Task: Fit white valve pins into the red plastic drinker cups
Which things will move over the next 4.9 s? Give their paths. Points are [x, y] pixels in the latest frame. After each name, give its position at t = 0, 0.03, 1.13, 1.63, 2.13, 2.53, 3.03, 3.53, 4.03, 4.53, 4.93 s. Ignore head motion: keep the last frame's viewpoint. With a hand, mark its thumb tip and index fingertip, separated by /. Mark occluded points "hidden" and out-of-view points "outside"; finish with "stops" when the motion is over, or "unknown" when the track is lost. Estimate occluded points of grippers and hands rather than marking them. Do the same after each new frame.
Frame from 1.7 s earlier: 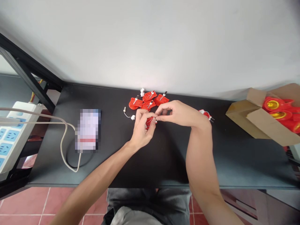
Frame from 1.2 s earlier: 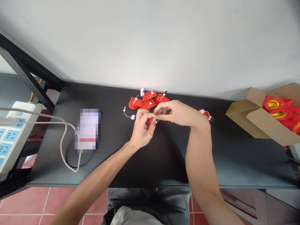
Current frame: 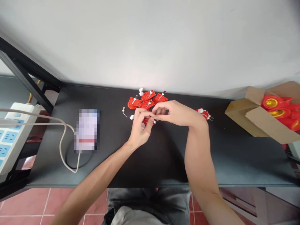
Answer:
red plastic drinker cup: [147, 121] [147, 121] [147, 122] [154, 126] [154, 126] [153, 123] [152, 123] [151, 124] [151, 124] [158, 118] [155, 119]
small white valve pin: [154, 118] [154, 118] [153, 118] [154, 117] [153, 117] [155, 118] hidden hidden hidden [168, 116] [169, 114]
left hand: [154, 118]/[154, 118] [154, 118]/[154, 118] [152, 121]/[153, 116] [157, 121]/[156, 117] [156, 120]/[156, 117] [149, 120]/[153, 114] [148, 119]/[153, 115] [148, 119]/[153, 115] [149, 120]/[153, 115] [155, 114]/[165, 113] [158, 123]/[156, 125]
right hand: [156, 118]/[153, 118] [156, 117]/[153, 118] [155, 118]/[152, 118] [157, 119]/[154, 119] [156, 117]/[153, 118] [158, 119]/[158, 121] [157, 124]/[154, 126] [155, 125]/[155, 128] [158, 125]/[157, 127] [170, 117]/[168, 118] [170, 115]/[170, 117]

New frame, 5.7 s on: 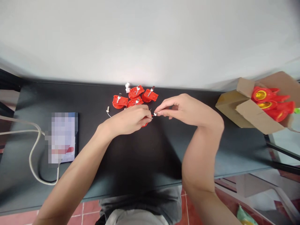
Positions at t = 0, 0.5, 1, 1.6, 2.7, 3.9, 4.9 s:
red plastic drinker cup: [145, 121] [145, 122] [145, 114] [146, 116] [144, 123] stops
left hand: [148, 120]/[148, 127] [149, 120]/[149, 125] [148, 121]/[147, 117] [146, 122]/[143, 119] [157, 123]/[155, 121] [154, 121]/[153, 121] [159, 125]/[154, 120]
right hand: [161, 114]/[156, 117] [159, 115]/[156, 120] [158, 114]/[155, 118] [153, 116]/[152, 117] stops

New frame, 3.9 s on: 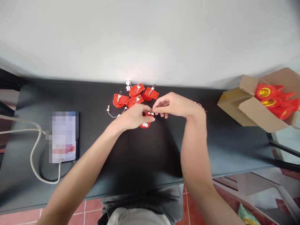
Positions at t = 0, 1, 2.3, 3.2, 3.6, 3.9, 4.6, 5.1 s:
red plastic drinker cup: [145, 122] [146, 122] [146, 122] [149, 119] [158, 117] [163, 117] [162, 97] [160, 96]
small white valve pin: [152, 114] [152, 114] [152, 114] [155, 111] [163, 108] [168, 107] [170, 98] [167, 95]
left hand: [155, 120]/[154, 120] [160, 123]/[155, 119] [156, 120]/[155, 119] [156, 111]/[158, 115] [162, 109]/[164, 108] [168, 108]/[168, 102] [166, 101]/[167, 91] [163, 99]/[165, 89]
right hand: [154, 113]/[153, 115] [154, 113]/[152, 116] [154, 114]/[153, 116] [154, 112]/[158, 110] [161, 107]/[166, 106] [168, 105]/[171, 105] [171, 100]/[169, 99] [171, 97]/[163, 87]

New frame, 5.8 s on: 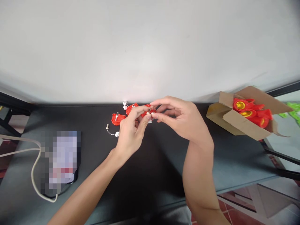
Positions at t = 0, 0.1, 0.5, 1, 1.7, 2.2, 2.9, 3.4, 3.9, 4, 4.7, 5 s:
red plastic drinker cup: [148, 116] [147, 115] [147, 116] [145, 115] [148, 124] [151, 139] [149, 139] stops
small white valve pin: [152, 114] [152, 114] [151, 113] [150, 114] [155, 122] [157, 135] [150, 131] [151, 132] [151, 132] [152, 131] [155, 127] [156, 127]
left hand: [150, 115]/[151, 111] [150, 115]/[150, 111] [149, 114]/[149, 111] [147, 111]/[146, 112] [149, 114]/[149, 117] [152, 131]/[153, 133] [150, 135]/[151, 138] [152, 136]/[151, 139] [153, 134]/[152, 139] [154, 132]/[151, 140] [151, 131]/[153, 134] [151, 129]/[153, 132]
right hand: [153, 114]/[148, 109] [152, 114]/[149, 107] [152, 113]/[150, 110] [151, 116]/[150, 113] [156, 120]/[155, 123] [159, 133]/[159, 138] [151, 129]/[149, 131] [152, 132]/[151, 134] [152, 133]/[153, 134] [152, 133]/[153, 134] [156, 128]/[155, 127] [157, 124]/[156, 124]

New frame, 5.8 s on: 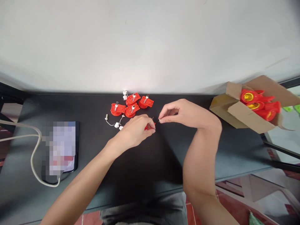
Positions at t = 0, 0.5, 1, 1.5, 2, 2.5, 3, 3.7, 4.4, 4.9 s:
small white valve pin: [159, 121] [157, 125] [156, 125] [156, 126] [156, 125] [155, 126] [156, 126] [155, 125] [156, 121] [154, 121]
left hand: [153, 130]/[153, 134] [154, 129]/[153, 132] [154, 129]/[152, 133] [154, 129]/[153, 133] [154, 129]/[153, 133] [154, 129]/[152, 132] [153, 134]/[151, 125] [159, 133]/[154, 130] [161, 129]/[158, 124] [161, 127]/[154, 128]
right hand: [160, 121]/[160, 123] [160, 122]/[156, 127] [158, 124]/[155, 128] [159, 123]/[156, 129] [159, 123]/[156, 128] [157, 124]/[155, 129] [159, 126]/[157, 127] [157, 126]/[157, 127] [158, 121]/[156, 122] [155, 121]/[155, 123]

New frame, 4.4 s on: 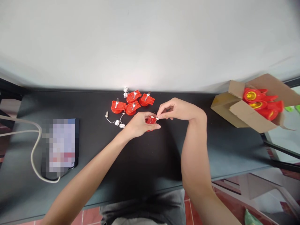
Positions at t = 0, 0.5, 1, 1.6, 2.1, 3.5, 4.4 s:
left hand: [162, 127]/[159, 122] [161, 125]/[155, 126] [159, 123]/[156, 127] [159, 123]/[157, 128] [158, 122]/[156, 129] [155, 121]/[155, 129] [155, 117]/[158, 125]

